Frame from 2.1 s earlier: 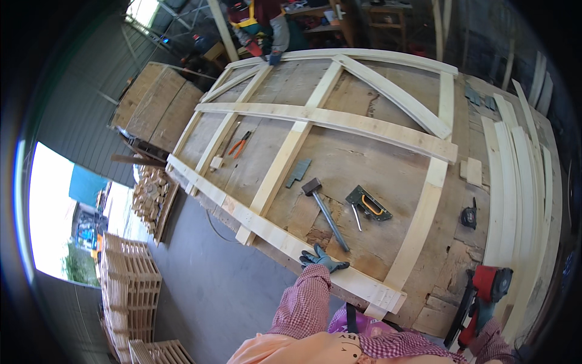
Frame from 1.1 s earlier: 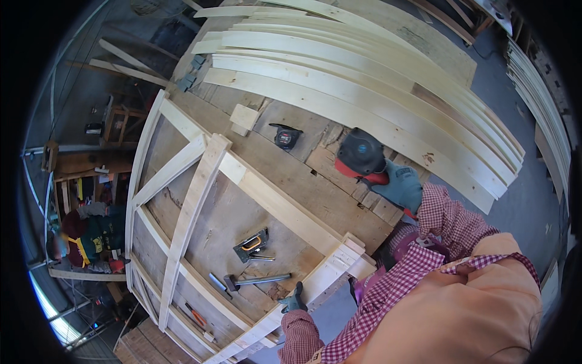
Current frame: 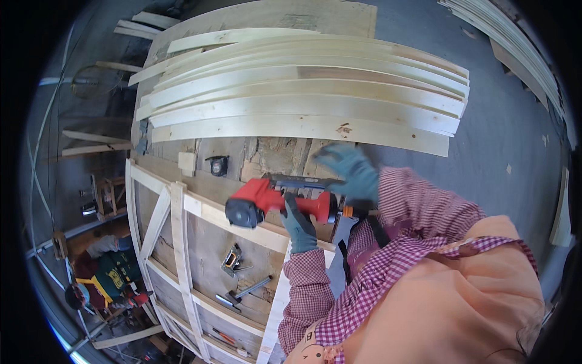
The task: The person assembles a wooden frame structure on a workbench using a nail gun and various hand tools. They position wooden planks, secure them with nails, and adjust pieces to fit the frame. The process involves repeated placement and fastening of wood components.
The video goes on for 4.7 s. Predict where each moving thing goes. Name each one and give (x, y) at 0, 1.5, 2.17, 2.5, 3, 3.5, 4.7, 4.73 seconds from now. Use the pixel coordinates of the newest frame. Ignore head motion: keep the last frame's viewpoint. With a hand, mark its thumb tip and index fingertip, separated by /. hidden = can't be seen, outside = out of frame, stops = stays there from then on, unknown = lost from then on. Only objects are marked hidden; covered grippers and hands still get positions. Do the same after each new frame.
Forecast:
red pneumatic nail gun: (277, 200) (283, 184) (289, 124) stops
pale plank with a dark knot: (296, 127) (295, 130) (273, 93) (268, 136) (272, 145) (279, 160) (285, 177) (284, 178)
left hand: (286, 200)/(294, 195) (300, 176)/(293, 186) (311, 119)/(316, 120) (303, 155)/(324, 133) (306, 177)/(326, 163) (311, 162)/(335, 151) (341, 211)/(360, 202) (342, 211)/(360, 202)
right hand: (334, 177)/(326, 151) (482, 111)/(470, 110) (512, 79)/(516, 57) (474, 137)/(476, 119) (462, 225)/(471, 191) (460, 269)/(475, 222) (456, 235)/(464, 207) (456, 233)/(464, 206)

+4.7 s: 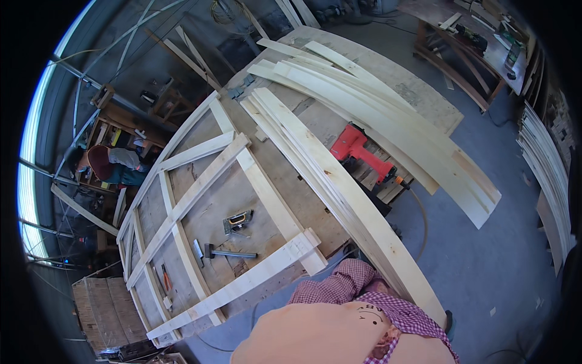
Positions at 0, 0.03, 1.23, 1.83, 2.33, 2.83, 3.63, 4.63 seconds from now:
pale plank with a dark knot: (332, 187) (331, 187) (205, 218) (190, 231) (191, 242) stops
plank with a pinkish-brown half: hidden hidden hidden hidden (211, 220) (212, 217) (227, 209) (273, 185)
left hand: (352, 240)/(368, 243) (352, 240)/(368, 244) (215, 226)/(227, 223) (195, 245)/(199, 245) (236, 275)/(244, 270) (227, 267)/(243, 256) (250, 248)/(249, 246) (286, 262)/(286, 255)
right hand: (425, 309)/(443, 293) (426, 309)/(443, 293) (282, 288)/(291, 274) (250, 312)/(262, 297) (256, 301)/(270, 276) (255, 286)/(263, 275) (266, 277)/(268, 274) (333, 266)/(338, 261)

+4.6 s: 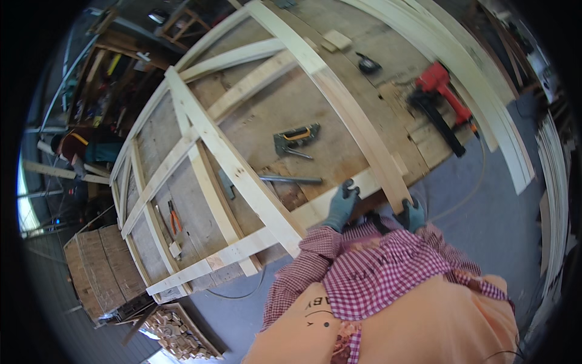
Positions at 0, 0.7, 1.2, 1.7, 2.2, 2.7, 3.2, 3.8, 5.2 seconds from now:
pale plank with a dark knot: (229, 164) (229, 164) (229, 164) (236, 167) (247, 156) (229, 149) stops
plank with a pinkish-brown half: (341, 100) (339, 95) (334, 92) (324, 74) stops
pale yellow jointed plank: hidden hidden hidden hidden (193, 203) (176, 218) (158, 231) (154, 241) (136, 260)
left hand: (356, 191)/(351, 183) (346, 214)/(343, 205) (328, 223)/(321, 214) (315, 235)/(277, 234) (231, 285)/(242, 260) (201, 286)/(218, 266) (180, 288)/(188, 275) (185, 303)/(186, 293) (157, 306)/(162, 299)
right hand: (405, 200)/(405, 196) (407, 192)/(409, 183) (405, 196)/(407, 187) (430, 181)/(437, 167) (292, 243)/(293, 219) (225, 258)/(222, 241) (179, 269)/(181, 250) (174, 277)/(177, 262) (150, 276)/(149, 262)

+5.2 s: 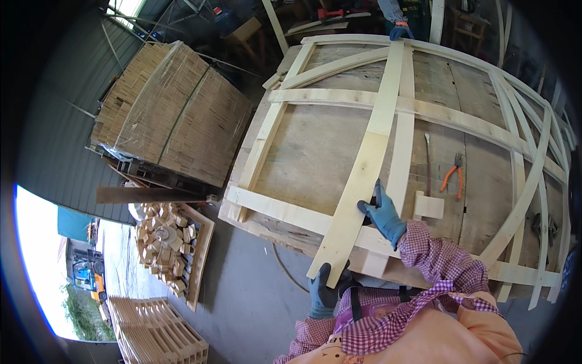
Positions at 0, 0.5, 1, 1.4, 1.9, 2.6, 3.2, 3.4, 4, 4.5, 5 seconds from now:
pale yellow jointed plank: (371, 155) (290, 142) (276, 139) (267, 140) (268, 144) (263, 141) (268, 125) (271, 124) (270, 118) stops
pale plank with a pinkish end: (532, 182) (532, 182) (532, 182) (532, 182) (532, 182) (532, 182) (532, 182) (532, 182) (459, 133) (452, 152) (464, 185)
left hand: (324, 265)/(334, 255) (253, 227)/(267, 225) (246, 226)/(257, 225) (233, 223)/(240, 225) (237, 226)/(245, 228) (231, 218)/(241, 223) (234, 218)/(244, 223) (234, 218)/(245, 225) (284, 242)/(295, 245) (341, 273)/(346, 272) (381, 246)/(385, 244)
right hand: (360, 203)/(375, 180) (280, 182)/(296, 164) (270, 189)/(282, 170) (258, 187)/(273, 177) (262, 191)/(269, 186) (255, 180)/(261, 176) (296, 205)/(300, 201) (344, 228)/(349, 221) (442, 264)/(472, 254) (457, 276)/(461, 259) (469, 337)/(464, 318)

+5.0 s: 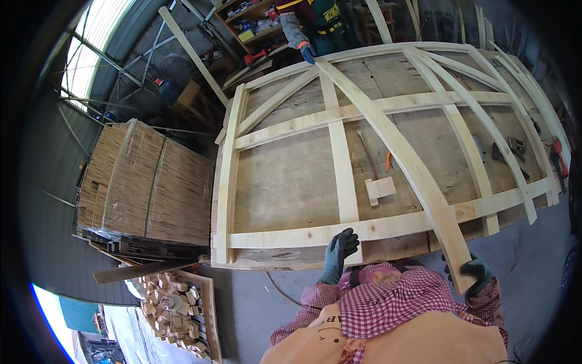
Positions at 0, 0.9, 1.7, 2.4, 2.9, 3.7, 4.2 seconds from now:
pale plank with a pinkish end: (406, 157) (382, 167) (308, 209) (390, 240) (419, 169) (331, 143) (336, 149)
left hand: (344, 233)/(350, 232) (390, 180)/(416, 194) (277, 221)/(295, 183) (218, 281)/(222, 272) (305, 320)/(304, 317) (340, 244)/(340, 242) (343, 241)/(347, 247)
right hand: (463, 272)/(451, 259) (467, 326)/(474, 312) (417, 238)/(417, 208) (506, 191)/(476, 170) (421, 147)/(407, 166) (353, 149)/(353, 145) (444, 247)/(445, 245)

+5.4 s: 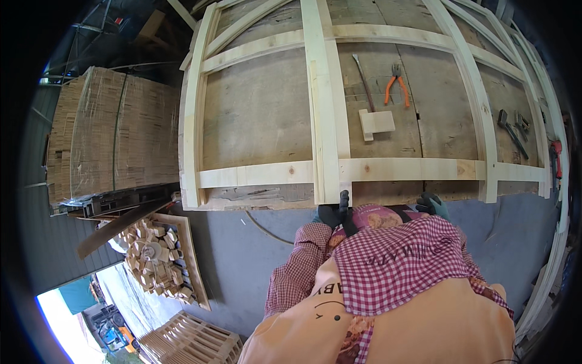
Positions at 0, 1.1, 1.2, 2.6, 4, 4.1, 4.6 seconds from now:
pale plank with a pinkish end: (321, 91) (326, 77) (317, 81) (335, 72) (366, 60) stops
left hand: (337, 195)/(346, 194) (315, 192)/(316, 198) (310, 196)/(310, 202) (336, 198)/(331, 197) (379, 208)/(370, 205) (381, 211)/(372, 208) (385, 205)/(379, 203)
right hand: (426, 197)/(423, 194) (421, 200)/(417, 198) (417, 199)/(414, 197) (421, 219)/(419, 214) (480, 195)/(471, 195) (470, 198)/(463, 197) (480, 195)/(474, 197)

